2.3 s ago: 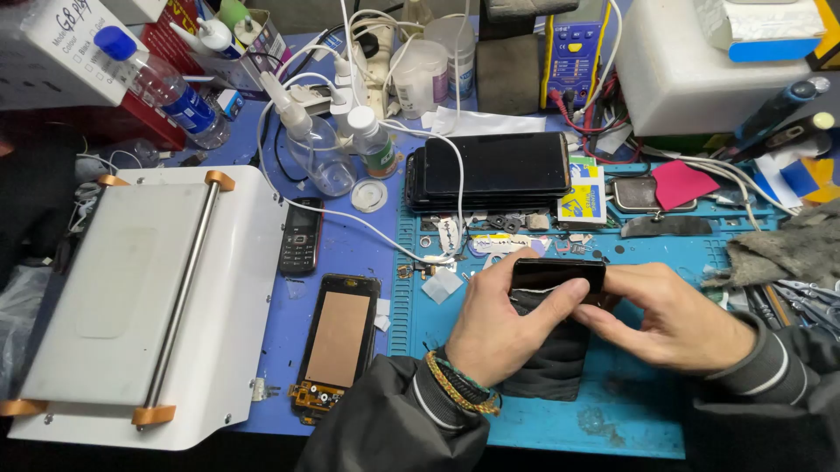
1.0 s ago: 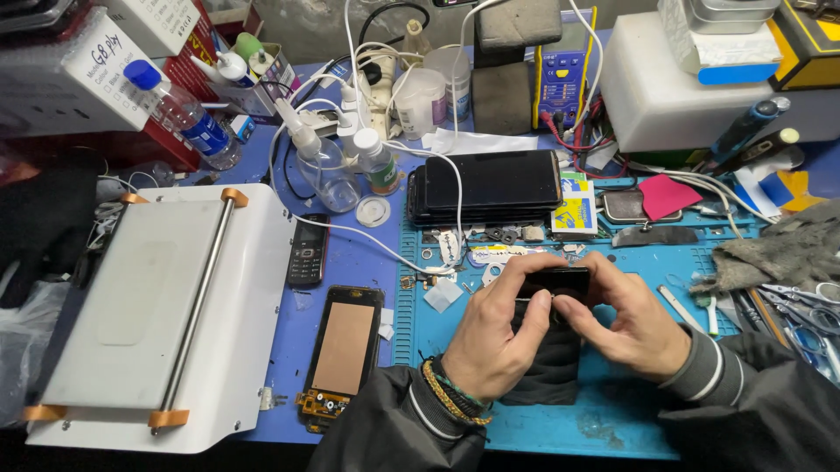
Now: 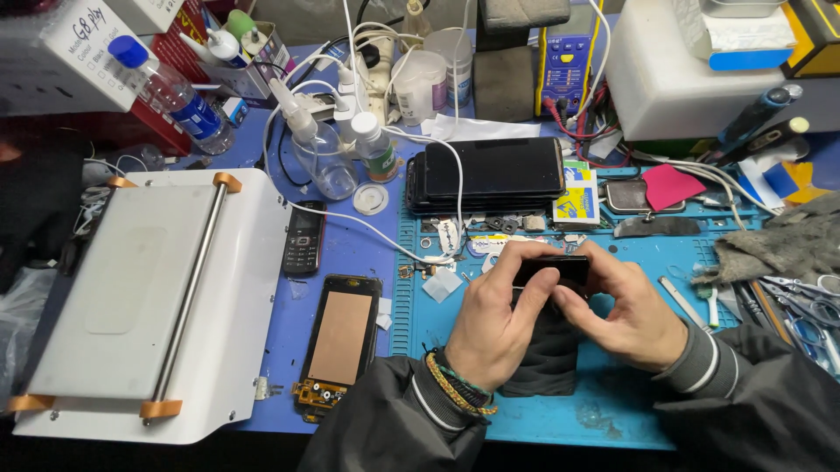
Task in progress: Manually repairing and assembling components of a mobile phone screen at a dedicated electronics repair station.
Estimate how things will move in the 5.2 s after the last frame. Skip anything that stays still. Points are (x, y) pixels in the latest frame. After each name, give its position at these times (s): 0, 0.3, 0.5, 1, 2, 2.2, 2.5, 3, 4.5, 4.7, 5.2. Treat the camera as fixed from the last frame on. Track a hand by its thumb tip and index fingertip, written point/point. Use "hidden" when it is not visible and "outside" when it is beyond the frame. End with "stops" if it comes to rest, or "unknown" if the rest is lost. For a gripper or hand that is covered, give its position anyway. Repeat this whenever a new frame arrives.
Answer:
left hand: (550, 272)/(557, 255) (552, 286)/(562, 252) (549, 294)/(565, 254) (549, 275)/(558, 255) (550, 288)/(555, 256) (547, 300)/(557, 254) (533, 304)/(556, 257) (551, 301)/(559, 254) (557, 292)/(553, 258) (552, 302)/(557, 257) (545, 293)/(563, 260)
right hand: (555, 294)/(572, 289) (561, 299)/(562, 280) (570, 279)/(584, 296) (556, 299)/(551, 278) (557, 306)/(560, 287) (565, 296)/(573, 294) (558, 305)/(560, 286) (567, 304)/(556, 277) (556, 311)/(557, 293) (561, 317)/(558, 293) (557, 312)/(555, 296)

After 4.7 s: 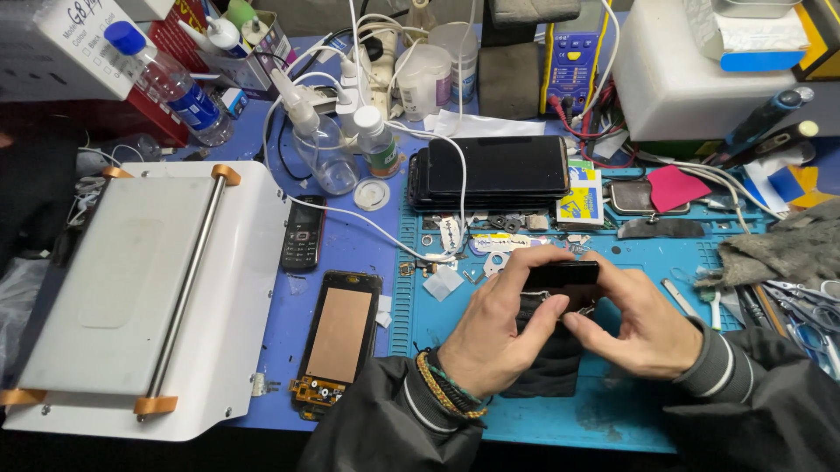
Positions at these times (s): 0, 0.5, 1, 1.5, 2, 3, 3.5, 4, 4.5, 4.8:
left hand: (559, 302)/(564, 256) (553, 293)/(570, 260) (551, 314)/(570, 266) (561, 296)/(562, 259) (540, 316)/(560, 259) (558, 311)/(552, 259) (541, 291)/(533, 283) (540, 287)/(537, 296) (541, 287)/(531, 288) (550, 281)/(528, 296)
right hand: (566, 317)/(563, 292) (561, 311)/(560, 296) (572, 307)/(553, 293) (558, 317)/(543, 287) (561, 302)/(575, 293) (570, 307)/(580, 293) (572, 305)/(585, 281) (572, 308)/(608, 292) (579, 288)/(564, 273) (570, 292)/(571, 262)

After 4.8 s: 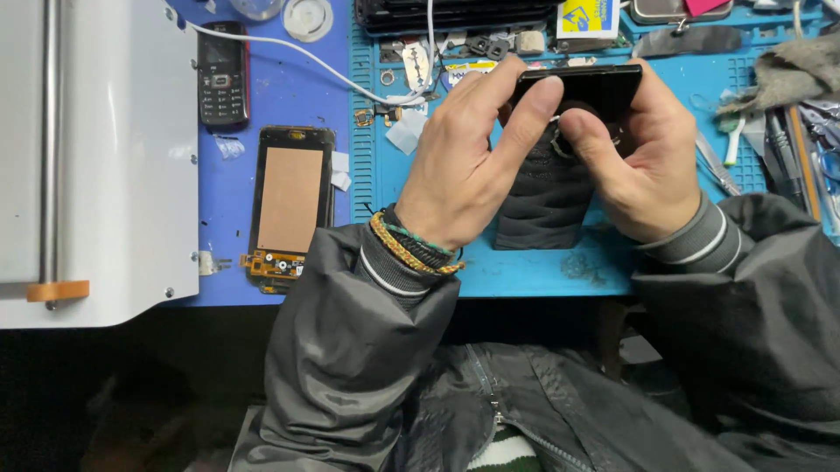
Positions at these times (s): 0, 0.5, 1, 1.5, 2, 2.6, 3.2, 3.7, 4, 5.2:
left hand: (550, 93)/(516, 123) (552, 136)/(517, 59) (541, 111)/(524, 65) (545, 135)/(523, 59) (547, 108)/(534, 64) (523, 128)/(524, 55) (548, 137)/(523, 63) (552, 119)/(528, 67) (549, 140)/(525, 63) (534, 93)/(498, 124)
right hand: (571, 117)/(577, 75) (582, 135)/(577, 80) (561, 123)/(597, 112) (590, 125)/(585, 89) (553, 124)/(589, 110) (561, 115)/(584, 96) (580, 106)/(572, 68) (558, 139)/(567, 75) (571, 114)/(573, 80) (544, 134)/(587, 102)

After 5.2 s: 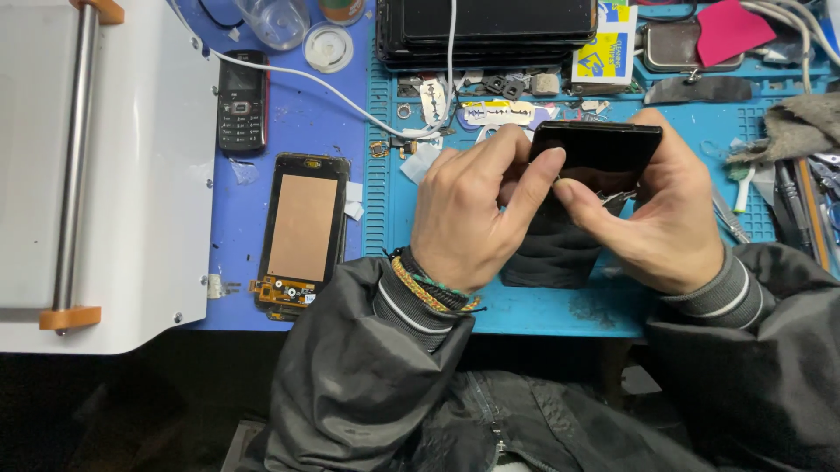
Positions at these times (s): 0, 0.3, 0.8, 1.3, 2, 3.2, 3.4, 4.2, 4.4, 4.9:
left hand: (557, 159)/(519, 181) (540, 170)/(527, 173) (541, 178)/(526, 199) (544, 169)/(529, 190) (529, 171)/(530, 184) (554, 187)/(558, 182) (537, 185)/(559, 174) (554, 182)/(548, 181) (549, 171)/(543, 185) (542, 194)/(557, 173)
right hand: (560, 188)/(603, 161) (563, 193)/(602, 159) (579, 159)/(613, 112) (556, 181)/(592, 122) (553, 179)/(596, 117) (563, 182)/(605, 127) (559, 183)/(599, 117) (561, 187)/(596, 114) (554, 197)/(599, 122) (560, 181)/(598, 110)

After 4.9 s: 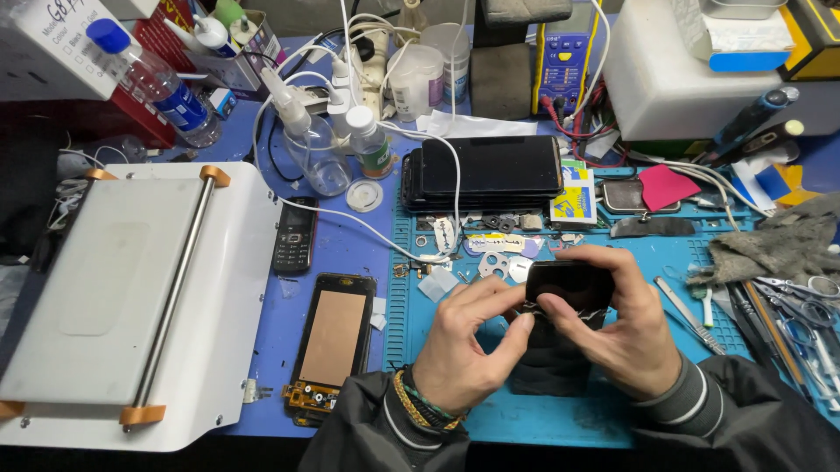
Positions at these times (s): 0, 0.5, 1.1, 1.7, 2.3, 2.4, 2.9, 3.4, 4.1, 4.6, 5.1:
left hand: (529, 316)/(539, 300) (528, 304)/(529, 304) (527, 300)/(526, 310) (532, 322)/(541, 302) (530, 317)/(543, 302) (529, 319)/(543, 304) (527, 310)/(536, 304) (535, 316)/(539, 304) (536, 330)/(548, 296) (533, 313)/(539, 301) (533, 304)/(534, 303)

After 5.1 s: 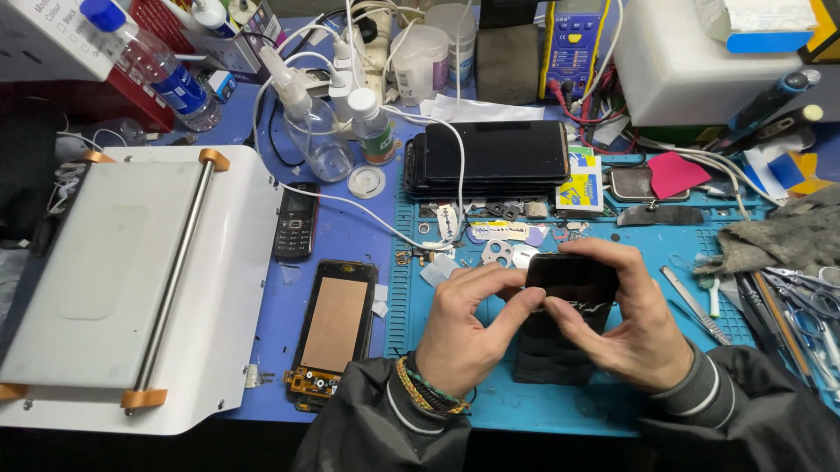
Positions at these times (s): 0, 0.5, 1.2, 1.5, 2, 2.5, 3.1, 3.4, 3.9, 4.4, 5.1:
left hand: (539, 290)/(540, 290) (536, 305)/(545, 285) (543, 307)/(541, 291) (542, 305)/(532, 312) (545, 308)/(529, 313) (533, 285)/(527, 305) (543, 299)/(528, 307) (545, 301)/(529, 309) (545, 300)/(528, 311) stops
right hand: (553, 306)/(572, 246) (559, 297)/(576, 243) (568, 309)/(575, 247) (562, 304)/(575, 247) (575, 302)/(572, 246) (565, 294)/(574, 239) (604, 285)/(628, 196) (574, 297)/(573, 273) (575, 320)/(565, 273) (583, 308)/(581, 288) (584, 322)/(581, 277)

